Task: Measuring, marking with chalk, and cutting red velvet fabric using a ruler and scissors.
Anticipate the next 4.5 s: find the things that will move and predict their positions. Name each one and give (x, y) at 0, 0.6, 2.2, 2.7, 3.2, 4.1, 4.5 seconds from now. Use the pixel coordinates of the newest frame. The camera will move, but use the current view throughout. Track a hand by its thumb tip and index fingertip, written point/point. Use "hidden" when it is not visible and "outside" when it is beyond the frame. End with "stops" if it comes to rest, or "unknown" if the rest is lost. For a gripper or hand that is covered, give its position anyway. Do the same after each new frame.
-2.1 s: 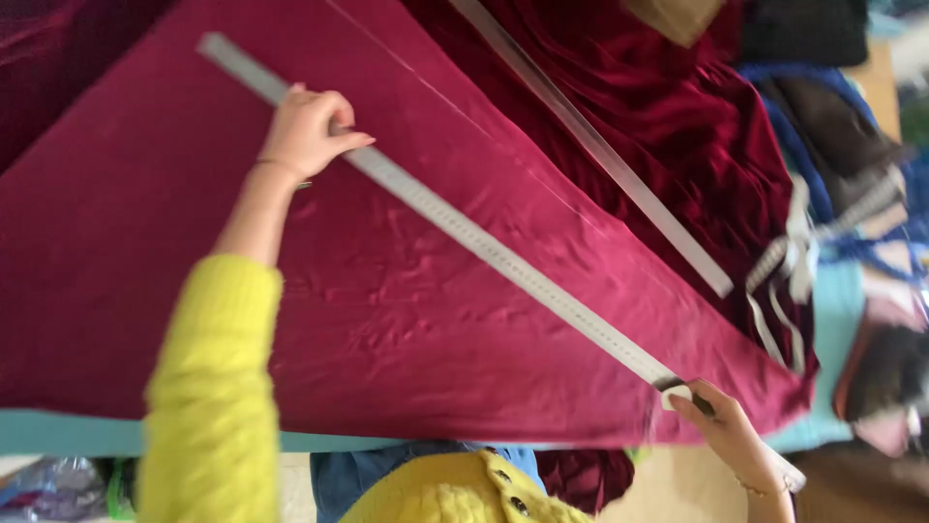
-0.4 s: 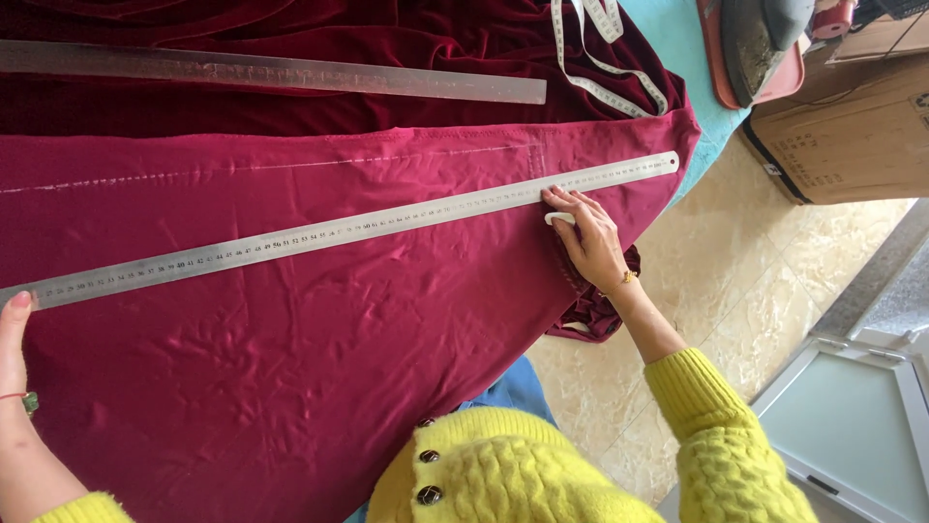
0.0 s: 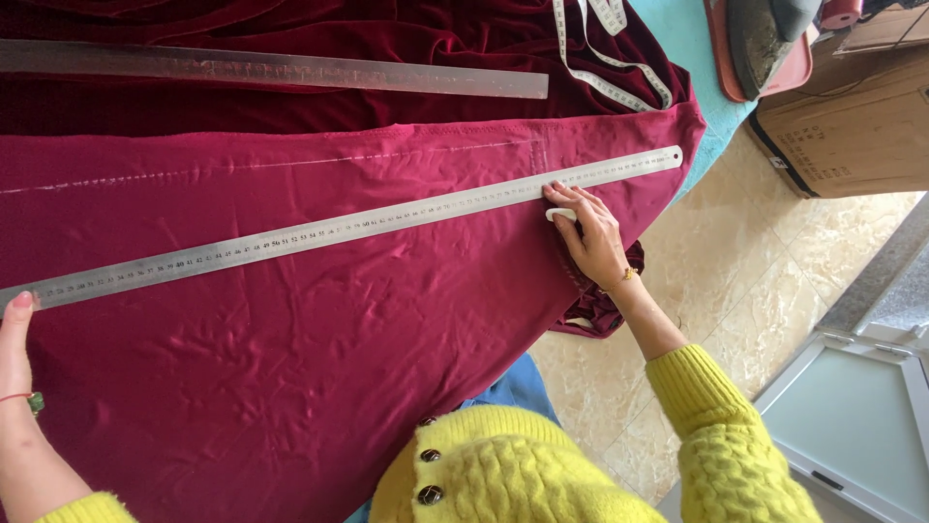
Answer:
long steel ruler: (315, 234) (307, 233) (300, 233) (298, 235) (279, 207) (132, 256) (150, 252)
white tailor's chalk: (560, 214) (559, 214) (561, 211) (562, 214) (188, 254) outside outside
left hand: (24, 289)/(5, 300) (22, 285)/outside unknown
right hand: (556, 214)/(549, 204) (555, 214)/(547, 203) (557, 213)/(549, 201) (558, 214)/(554, 202) (190, 258)/(187, 259) outside outside

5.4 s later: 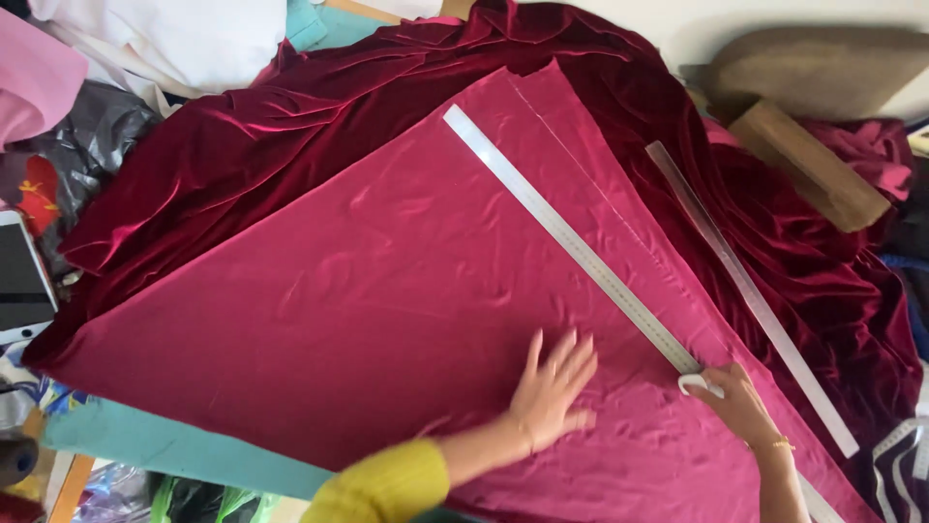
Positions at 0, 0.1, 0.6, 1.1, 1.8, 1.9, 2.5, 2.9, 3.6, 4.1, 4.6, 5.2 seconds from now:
long steel ruler: (631, 307) (628, 306) (769, 290) (700, 285) (723, 267) stops
clear plastic ruler: (753, 298) (753, 298) (753, 298) (753, 298) (754, 304) (760, 305) (786, 295) (464, 407) (349, 209) (377, 174) (355, 186) (361, 206)
white tailor's chalk: (694, 384) (693, 381) (839, 356) (796, 357) (837, 394) (855, 392) outside (623, 394) (497, 222) (508, 113) (508, 81) (484, 89)
left hand: (594, 416)/(595, 352) (589, 469)/(595, 405) (583, 478)/(585, 426) (581, 469)/(585, 419) (580, 466)/(583, 417) (582, 468)/(584, 418) (585, 459)/(580, 421) (513, 434)/(500, 395) (371, 189)/(383, 157) (401, 144)/(417, 115) (397, 128)/(410, 108) (404, 145)/(414, 118)
right hand: (686, 385)/(694, 395) (686, 386)/(694, 398) (830, 360)/(827, 370) (795, 357)/(808, 380) (831, 395)/(848, 414) (849, 393)/(863, 414) outside (624, 404)/(627, 406) (494, 225)/(494, 224) (513, 112)/(522, 108) (521, 80)/(515, 75) (495, 86)/(486, 87)

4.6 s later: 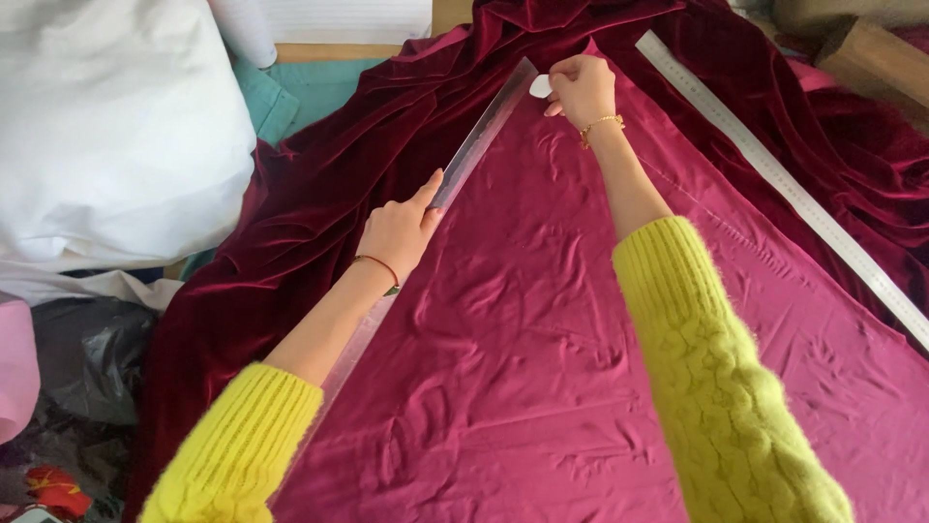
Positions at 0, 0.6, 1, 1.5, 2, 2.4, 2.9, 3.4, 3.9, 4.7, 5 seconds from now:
clear plastic ruler: (395, 276) (406, 292) (404, 293) (386, 312) (395, 321) (399, 323) (383, 355) (375, 405) (385, 409) (367, 445) outside
white tailor's chalk: (541, 86) (520, 111) (483, 204) (526, 210) (493, 153) (468, 200) (490, 411) (490, 326) (445, 247) (495, 493) outside
left hand: (436, 208)/(440, 171) (444, 218)/(443, 177) (449, 217)/(448, 176) (422, 256)/(419, 210) (428, 251)/(426, 213) (435, 253)/(429, 213) (404, 297)/(397, 254) (401, 364)/(396, 327) (398, 363)/(388, 324) (379, 407)/(364, 373) (352, 505)/(339, 474)
right hand: (560, 80)/(548, 75) (533, 103)/(522, 109) (494, 192)/(486, 187) (532, 214)/(534, 203) (501, 147)/(498, 144) (479, 194)/(470, 189) (499, 399)/(491, 392) (499, 334)/(501, 304) (447, 254)/(450, 233) (507, 502)/(498, 468) outside/(569, 516)

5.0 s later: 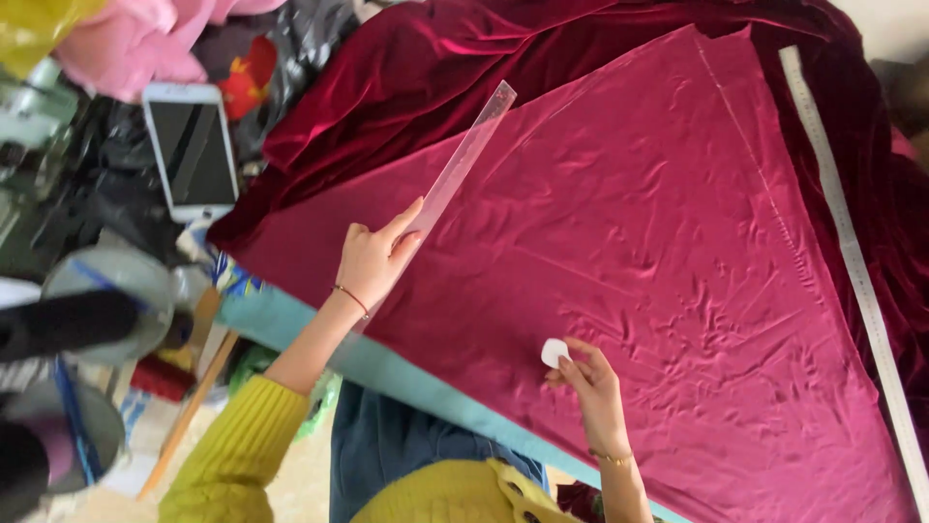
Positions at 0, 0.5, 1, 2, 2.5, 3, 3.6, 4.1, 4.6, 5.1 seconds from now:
long steel ruler: (855, 269) (855, 269) (855, 269) (855, 269) (855, 269) (855, 269) (855, 269) (855, 269) (822, 311) (909, 304)
clear plastic ruler: (401, 261) (378, 310) (377, 308) (356, 318) (319, 336) (326, 341) (454, 400) (703, 376) (748, 392) (748, 392)
white tailor's chalk: (555, 353) (522, 357) (488, 213) (439, 339) (436, 303) (440, 351) (529, 465) (748, 435) (901, 439) outside
left hand: (415, 233)/(422, 202) (413, 275)/(422, 241) (413, 262)/(422, 231) (392, 271)/(396, 235) (346, 296)/(342, 261) (353, 309)/(358, 273) (522, 437)/(531, 420) (628, 471)/(656, 437) (562, 411)/(536, 373) (488, 374)/(452, 357)
right hand: (559, 362)/(561, 342) (531, 365)/(532, 340) (491, 218)/(498, 200) (445, 345)/(445, 322) (441, 308)/(447, 287) (444, 358)/(448, 338) (532, 463)/(538, 458) (759, 438)/(749, 441) (916, 442)/(905, 442) outside

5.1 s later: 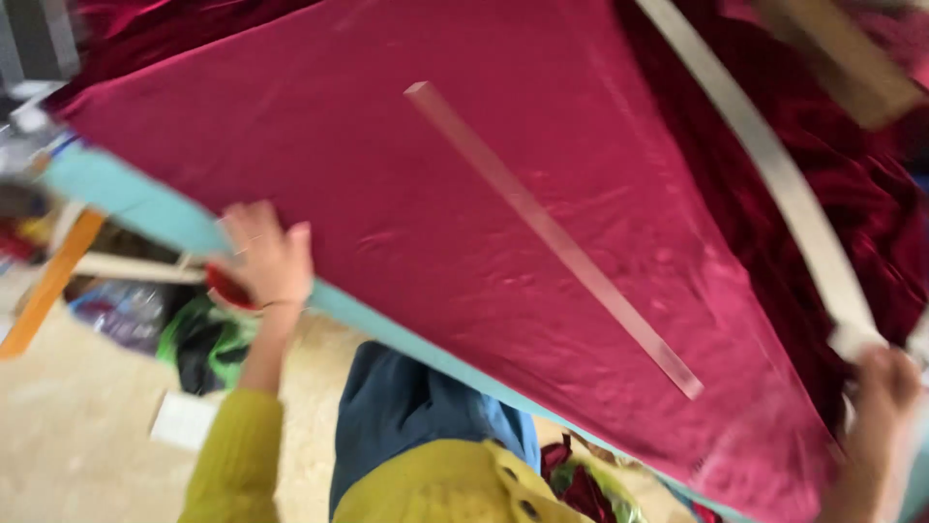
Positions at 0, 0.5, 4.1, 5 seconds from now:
long steel ruler: (784, 182) (478, 317) (520, 367) (258, 272)
white tailor's chalk: (853, 341) (730, 431) (754, 504) (170, 176)
left hand: (302, 227)/(262, 206) (285, 224)/(329, 195) (272, 221)/(247, 203) (266, 239)/(210, 197)
right hand: (857, 354)/(860, 350) (735, 422)/(740, 424) (767, 515)/(764, 510) (176, 176)/(176, 171)

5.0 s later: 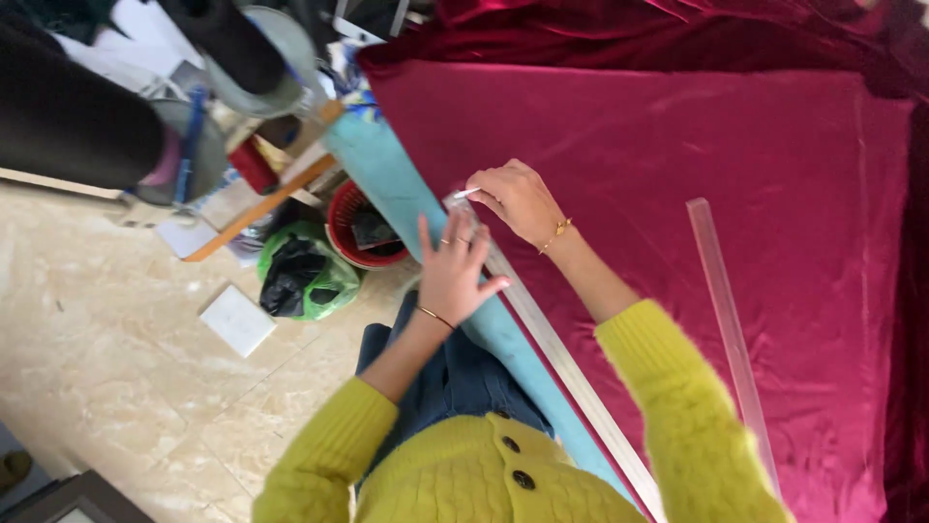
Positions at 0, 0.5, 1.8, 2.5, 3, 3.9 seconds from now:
long steel ruler: (573, 375) (560, 358) (650, 475) (658, 503) (696, 491) (709, 482)
white tailor's chalk: (464, 193) (447, 199) outside outside outside outside
left hand: (509, 282)/(486, 227) (507, 275)/(483, 223) (568, 371)/(574, 348) (534, 351)/(540, 322) (591, 337)/(602, 316) (608, 320)/(626, 304)
right hand: (470, 197)/(472, 192) (450, 196)/(463, 196) outside outside outside outside

